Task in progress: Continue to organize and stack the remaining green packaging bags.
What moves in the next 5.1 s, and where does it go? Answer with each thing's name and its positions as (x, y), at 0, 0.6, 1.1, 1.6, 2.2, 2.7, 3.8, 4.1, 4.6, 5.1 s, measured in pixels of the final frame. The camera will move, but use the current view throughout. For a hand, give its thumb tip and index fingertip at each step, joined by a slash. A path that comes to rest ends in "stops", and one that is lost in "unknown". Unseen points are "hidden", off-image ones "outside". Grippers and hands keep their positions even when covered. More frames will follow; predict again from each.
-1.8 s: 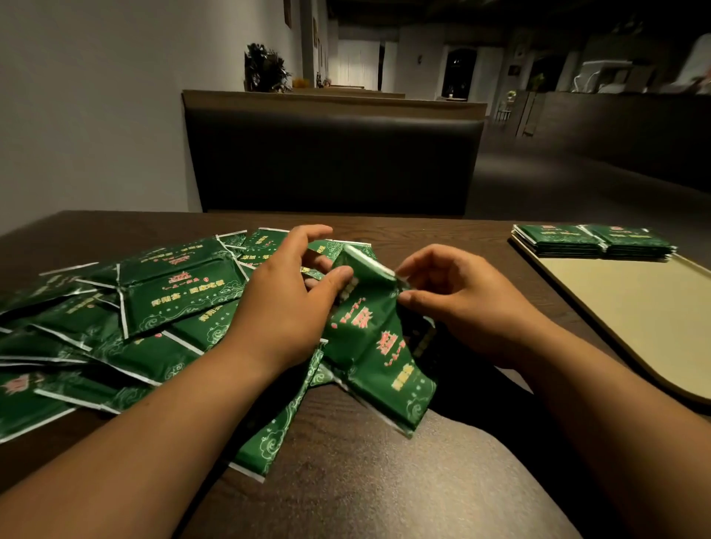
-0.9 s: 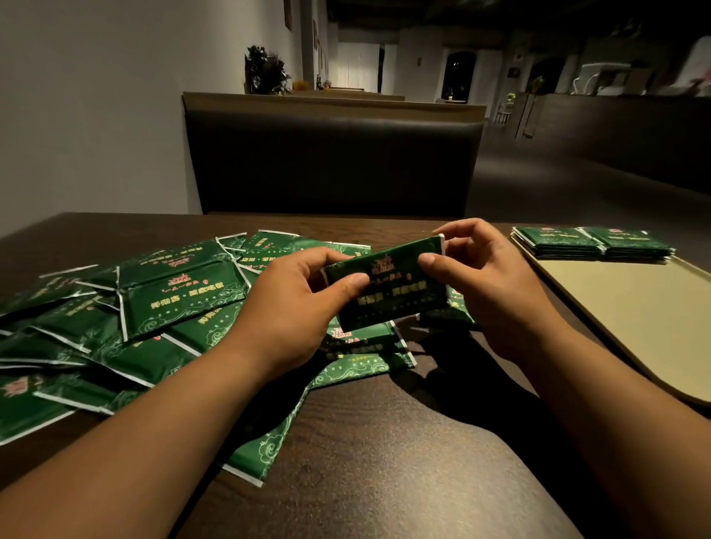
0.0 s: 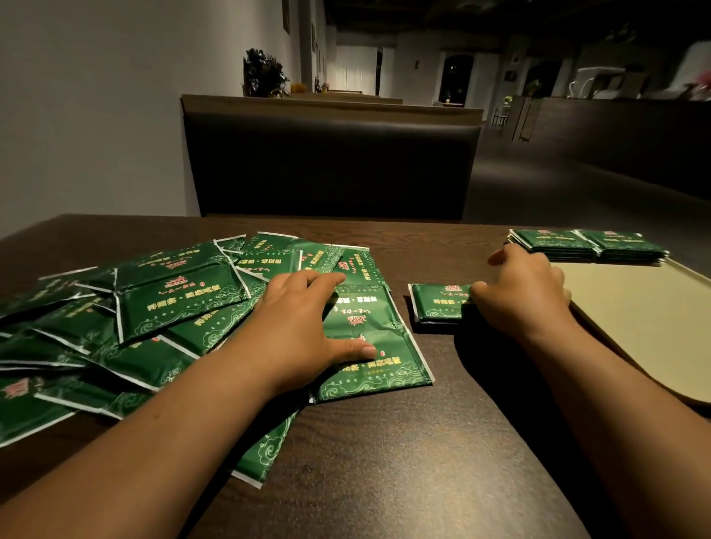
green packaging bag: (447, 304) (436, 305) (435, 304) (453, 308) (453, 308) (453, 308) (480, 310) (478, 312) (459, 299) (436, 281)
green packaging bag: (449, 298) (438, 294) (437, 293) (453, 304) (453, 304) (453, 304) (482, 304) (479, 306) (461, 298) (439, 287)
green packaging bag: (364, 339) (376, 362) (387, 377) (377, 342) (377, 290) (391, 284) (459, 296) (458, 296) (438, 269) (417, 306)
left hand: (379, 348)/(348, 265) (381, 348)/(351, 287) (399, 400)/(376, 315) (378, 327)/(360, 333) (347, 268)/(342, 264) (354, 268)/(352, 281) (442, 282)/(427, 290) (445, 282)/(422, 282) (416, 267)/(392, 254) (403, 307)/(387, 266)
right hand: (474, 283)/(491, 263) (436, 289)/(432, 283) (436, 284)/(432, 281) (396, 304)/(391, 286) (418, 272)/(417, 261) (427, 260)/(427, 262) (488, 284)/(511, 291) (480, 285)/(501, 276) (454, 260)/(480, 236) (433, 314)/(435, 280)

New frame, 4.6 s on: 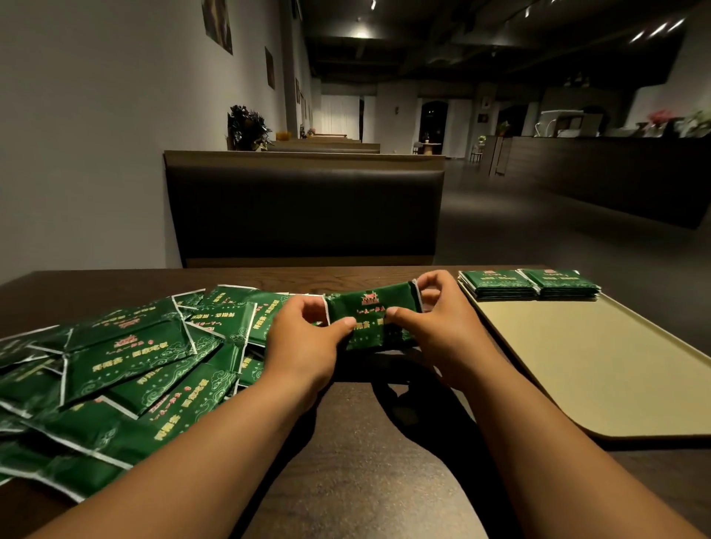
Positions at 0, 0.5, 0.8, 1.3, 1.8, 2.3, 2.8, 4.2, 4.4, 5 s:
green packaging bag: (375, 350) (344, 337) (337, 338) (337, 336) hidden hidden hidden hidden hidden hidden
green packaging bag: (376, 349) (345, 343) (337, 343) (337, 343) hidden hidden hidden hidden hidden hidden
green packaging bag: (374, 317) (355, 354) (350, 354) (349, 349) (354, 354) (430, 344) (518, 320) (516, 302) stops
left hand: (353, 316)/(331, 305) (339, 355)/(324, 318) (336, 353)/(323, 328) (334, 349)/(322, 331) (343, 352)/(323, 320) (392, 333)/(389, 335) (479, 307)/(477, 317) (504, 314)/(492, 295) (501, 312)/(491, 294) (468, 306)/(467, 297)
right hand: (388, 309)/(410, 286) (370, 360)/(373, 327) (369, 361)/(370, 330) (368, 353)/(369, 335) (380, 359)/(377, 336) (459, 338)/(459, 321) (553, 319)/(544, 314) (541, 300)/(548, 310) (542, 301)/(549, 312) (541, 280)/(548, 285)

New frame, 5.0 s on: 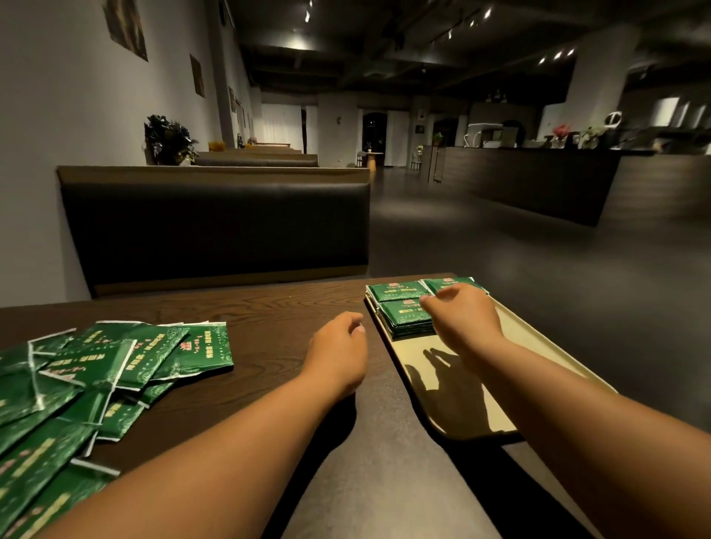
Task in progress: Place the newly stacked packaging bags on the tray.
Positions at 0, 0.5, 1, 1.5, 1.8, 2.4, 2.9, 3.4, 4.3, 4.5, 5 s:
green packaging bag: (17, 389) (17, 389) (56, 369) (184, 357) (193, 368) (187, 371) (177, 358) (256, 372) (154, 404) stops
green packaging bag: hidden hidden hidden (108, 423) (108, 423) (108, 423) (108, 423) (113, 383) (37, 382) (56, 362) (48, 397)
left hand: (358, 323)/(361, 313) (126, 387)/(137, 364) outside (152, 375)/(126, 345) (168, 390)/(123, 335) (139, 353)/(128, 321) (132, 344)/(126, 353) (134, 370)/(97, 341) (90, 324)/(68, 301) (82, 324)/(62, 300) (105, 334)/(102, 305)
right hand: (420, 293)/(431, 297) (234, 358)/(244, 354) (135, 398)/(147, 400) (222, 337)/(233, 342) (211, 354)/(226, 345) (215, 346)/(224, 327) (217, 353)/(214, 342) (292, 344)/(295, 349) (215, 337)/(233, 320) (200, 350)/(219, 323) (194, 358)/(213, 316)

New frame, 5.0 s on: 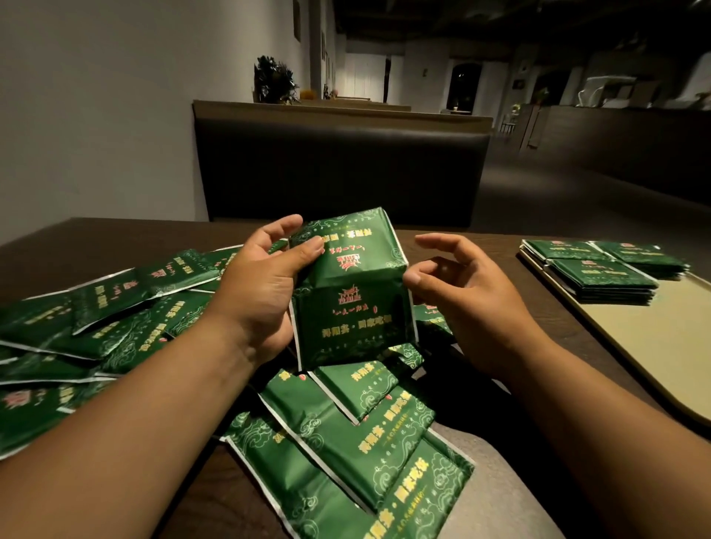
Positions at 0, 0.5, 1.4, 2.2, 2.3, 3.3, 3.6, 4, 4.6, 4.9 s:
green packaging bag: (431, 319) (431, 319) (431, 319) (431, 319) (431, 319) (431, 319) (438, 325) (445, 332) (453, 339) (453, 340)
green packaging bag: (351, 287) (379, 283) (447, 279) (431, 317) (431, 317) (431, 317) (431, 317) (450, 324) (468, 332) (468, 333)
green packaging bag: (353, 380) (353, 380) (351, 344) (338, 316) (338, 308) (389, 280) (397, 273) (442, 283) (442, 314) (442, 315)
left hand: (320, 244)/(308, 217) (369, 281)/(352, 246) (351, 302)/(322, 264) (318, 254)/(290, 232) (312, 244)/(286, 225) (362, 277)/(366, 269) (365, 255)/(373, 283) (418, 280)/(395, 267) (431, 299)/(376, 279) (430, 304)/(386, 291)
right hand: (411, 281)/(416, 242) (438, 255)/(450, 231) (478, 266)/(471, 273) (430, 273)/(439, 257) (414, 273)/(416, 257) (432, 251)/(450, 232) (425, 265)/(432, 250) (462, 260)/(457, 265) (464, 293)/(481, 289) (459, 300)/(474, 288)

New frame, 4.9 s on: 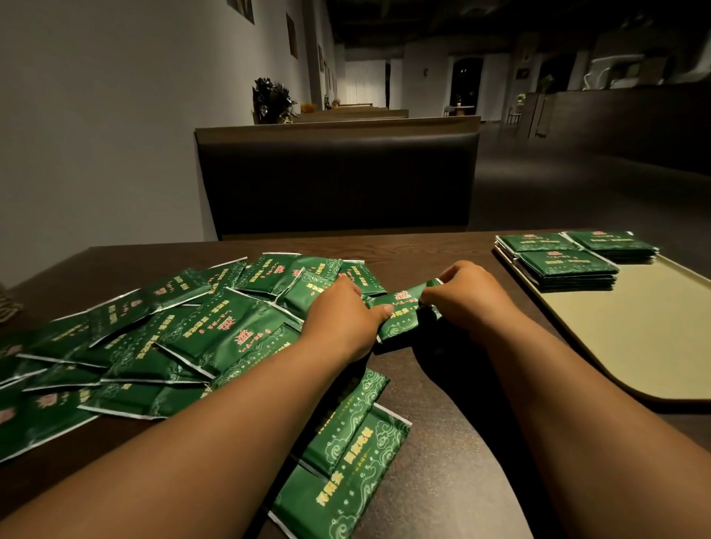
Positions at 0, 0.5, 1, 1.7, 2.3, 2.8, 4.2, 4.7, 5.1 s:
green packaging bag: (404, 332) (395, 289) (398, 295) (399, 296) (434, 309) hidden hidden hidden hidden
green packaging bag: (404, 325) (394, 292) (395, 300) (397, 301) (436, 318) hidden hidden hidden hidden
green packaging bag: (403, 311) (405, 296) (406, 307) (406, 307) (429, 315) (538, 283) (625, 266) (622, 265) (630, 261)
left hand: (392, 302)/(356, 293) (380, 297)/(362, 281) (395, 313)/(373, 292) (384, 316)/(369, 303) (397, 316)/(393, 300) (529, 278)/(522, 273) (546, 272)/(536, 248) (544, 273)/(536, 252) (551, 278)/(530, 255)
right hand: (424, 296)/(438, 285) (429, 286)/(417, 256) (418, 320)/(413, 287) (407, 325)/(416, 296) (447, 325)/(447, 308) (594, 278)/(585, 268) (669, 253)/(675, 263) (661, 247)/(682, 253) (648, 244)/(666, 246)

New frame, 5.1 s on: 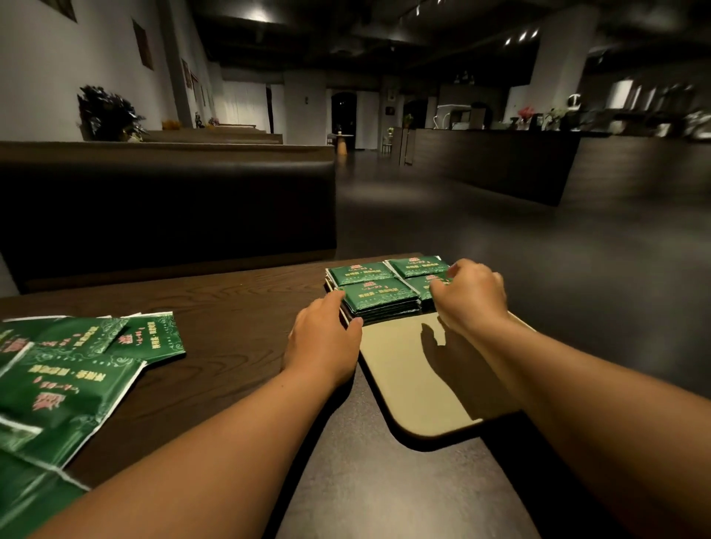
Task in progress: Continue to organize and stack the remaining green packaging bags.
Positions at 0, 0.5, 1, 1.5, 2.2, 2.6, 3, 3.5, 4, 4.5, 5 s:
green packaging bag: hidden hidden outside outside outside outside (35, 437) (13, 461) stops
green packaging bag: outside outside outside outside outside outside outside outside (133, 391) (123, 363) (133, 359)
left hand: (359, 314)/(343, 290) (149, 406)/(146, 368) outside outside (7, 416)/outside outside outside/(52, 492) outside outside outside outside
right hand: (436, 272)/(451, 272) (269, 334)/(279, 337) (7, 494)/(52, 463) (111, 369)/(125, 340) (113, 350)/(141, 329) (117, 374)/(121, 353) (200, 365)/(233, 329) (186, 353)/(230, 326) (143, 299)/(129, 328) (107, 353)/(143, 307) (73, 375)/(100, 341)

